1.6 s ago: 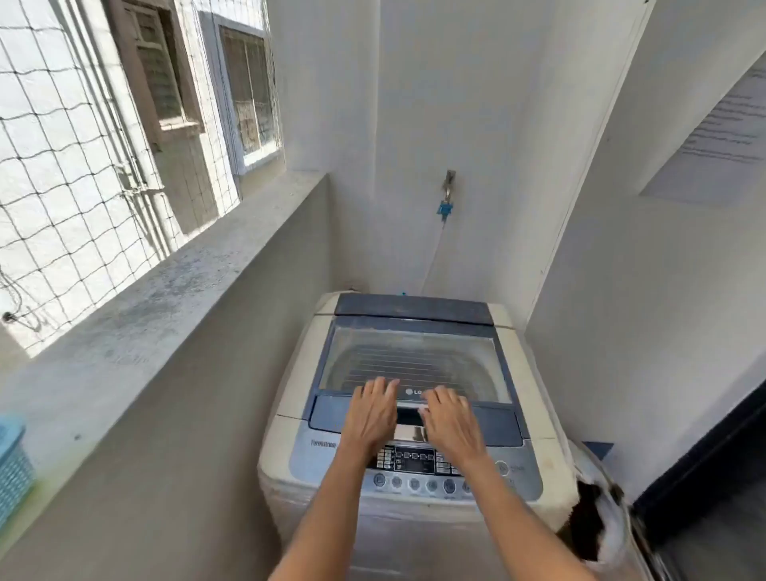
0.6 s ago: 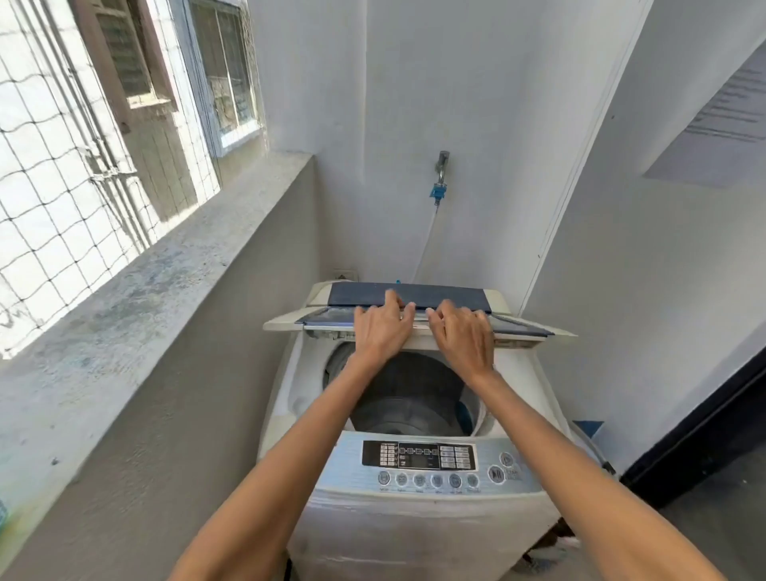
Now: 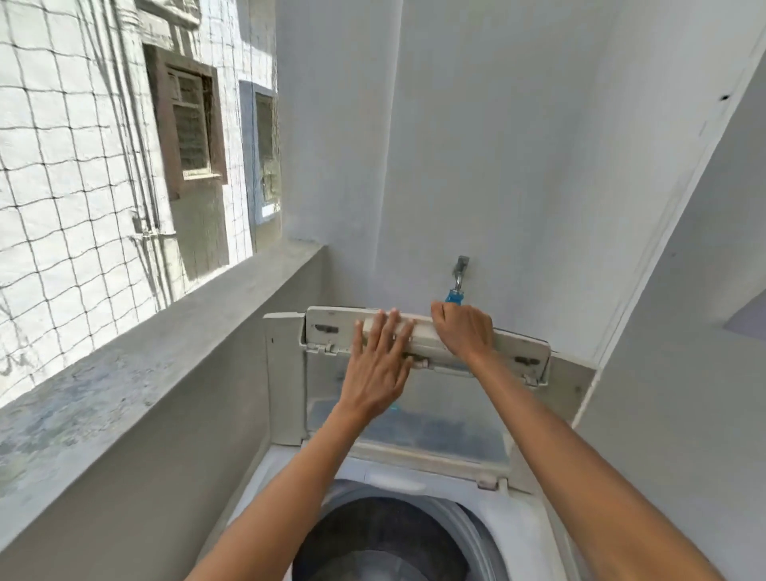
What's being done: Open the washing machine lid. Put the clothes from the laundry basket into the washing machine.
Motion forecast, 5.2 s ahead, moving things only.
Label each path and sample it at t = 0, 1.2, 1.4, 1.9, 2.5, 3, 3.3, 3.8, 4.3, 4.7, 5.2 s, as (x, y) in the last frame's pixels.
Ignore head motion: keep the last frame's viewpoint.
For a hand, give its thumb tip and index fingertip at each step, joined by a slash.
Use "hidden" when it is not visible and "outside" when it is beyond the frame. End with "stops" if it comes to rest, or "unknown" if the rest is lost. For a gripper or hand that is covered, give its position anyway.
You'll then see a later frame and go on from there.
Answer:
washing machine lid: (413, 401) (367, 367) stops
left hand: (407, 357)/(405, 323) outside outside outside outside (737, 513)/(715, 508) (746, 475)/(730, 482) outside outside/(741, 508) (717, 403)/(682, 383) (612, 395)/(602, 392)
right hand: (437, 300)/(441, 320) outside outside outside outside outside outside outside outside outside outside

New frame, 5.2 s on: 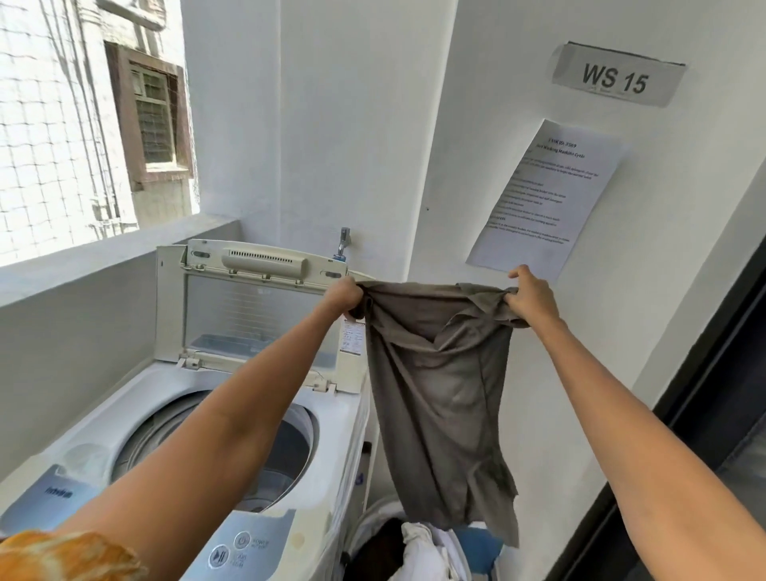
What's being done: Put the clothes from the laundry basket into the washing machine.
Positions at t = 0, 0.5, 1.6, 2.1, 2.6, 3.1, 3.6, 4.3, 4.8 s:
grey-brown T-shirt: (440, 395) (408, 385) (296, 288) (230, 379) (220, 441) (238, 517) (229, 506) stops
white T-shirt: (419, 561) (419, 561) hidden hidden hidden hidden hidden outside outside
left hand: (351, 294)/(355, 297) (409, 293)/(402, 256) (229, 242)/(232, 250) (208, 407)/(204, 402) (175, 391)/(191, 378) (221, 466)/(218, 458) (339, 386)/(346, 387) (406, 540)/(407, 541) (403, 537)/(406, 535)
right hand: (513, 292)/(515, 277) (459, 266)/(450, 258) (308, 201)/(295, 186) (255, 302)/(246, 292) (264, 412)/(259, 407) (225, 510)/(235, 496) (348, 393)/(340, 389) (429, 562)/(445, 570) (410, 564)/(418, 559)

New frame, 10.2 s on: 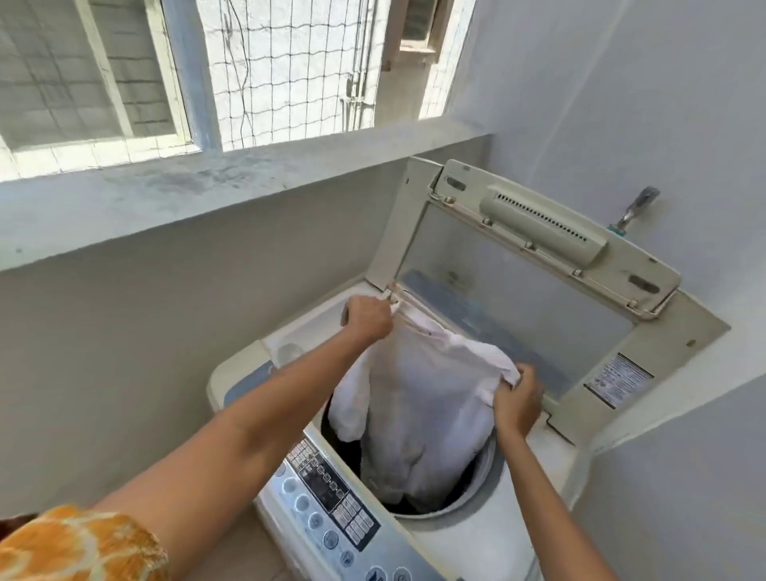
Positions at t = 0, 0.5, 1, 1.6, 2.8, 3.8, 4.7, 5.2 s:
white T-shirt: (421, 407) (403, 435) (405, 463) stops
left hand: (383, 311)/(382, 312) (413, 403)/(410, 417) (615, 442)/(606, 459) outside (752, 534)/outside outside outside outside
right hand: (507, 381)/(511, 375) (420, 452)/(417, 451) (612, 469)/(601, 464) outside outside outside outside outside

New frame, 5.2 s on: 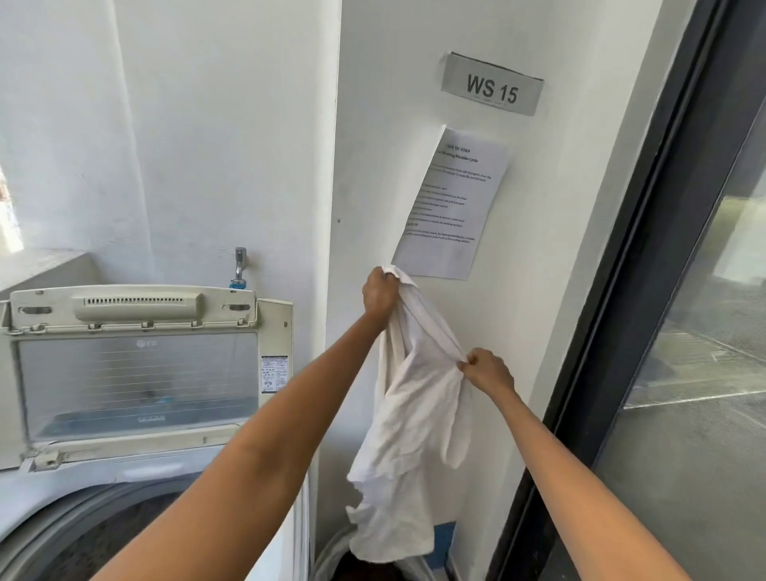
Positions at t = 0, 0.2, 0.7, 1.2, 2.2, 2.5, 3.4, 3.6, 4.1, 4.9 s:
off-white T-shirt: (409, 413) (407, 388) (409, 431) (390, 422) (220, 324) (146, 465) outside outside outside outside
left hand: (386, 277)/(392, 281) (370, 289)/(364, 287) (380, 305)/(370, 312) (406, 333)/(417, 319) (193, 242)/(209, 247) (123, 331)/(126, 327) outside (135, 569)/(139, 562) (344, 426)/(349, 424) outside
right hand: (459, 364)/(466, 368) (461, 321)/(469, 328) (445, 358)/(452, 345) (418, 299)/(417, 293) (270, 270)/(262, 267) (158, 413)/(186, 375) outside outside (345, 437)/(337, 444) outside

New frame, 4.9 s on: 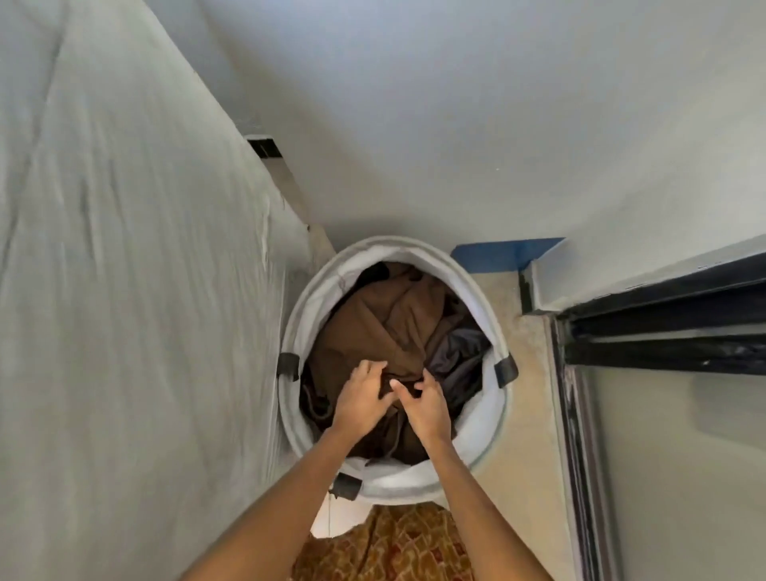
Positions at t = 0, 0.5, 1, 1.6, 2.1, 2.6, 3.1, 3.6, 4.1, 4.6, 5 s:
brown jacket with dark lining: (393, 347) (385, 354) (382, 360) (388, 362) (384, 367) (346, 451) hidden hidden hidden (237, 291) hidden
left hand: (391, 389)/(379, 361) (365, 388)/(359, 372) (332, 333)/(323, 329) (323, 334)/(317, 333) (334, 378)/(312, 365) (363, 365)/(306, 253) unknown
right hand: (394, 381)/(418, 376) (370, 349)/(380, 378) (339, 442)/(373, 393) (391, 430)/(417, 427) (401, 405)/(407, 437) (466, 169)/(399, 216) unknown

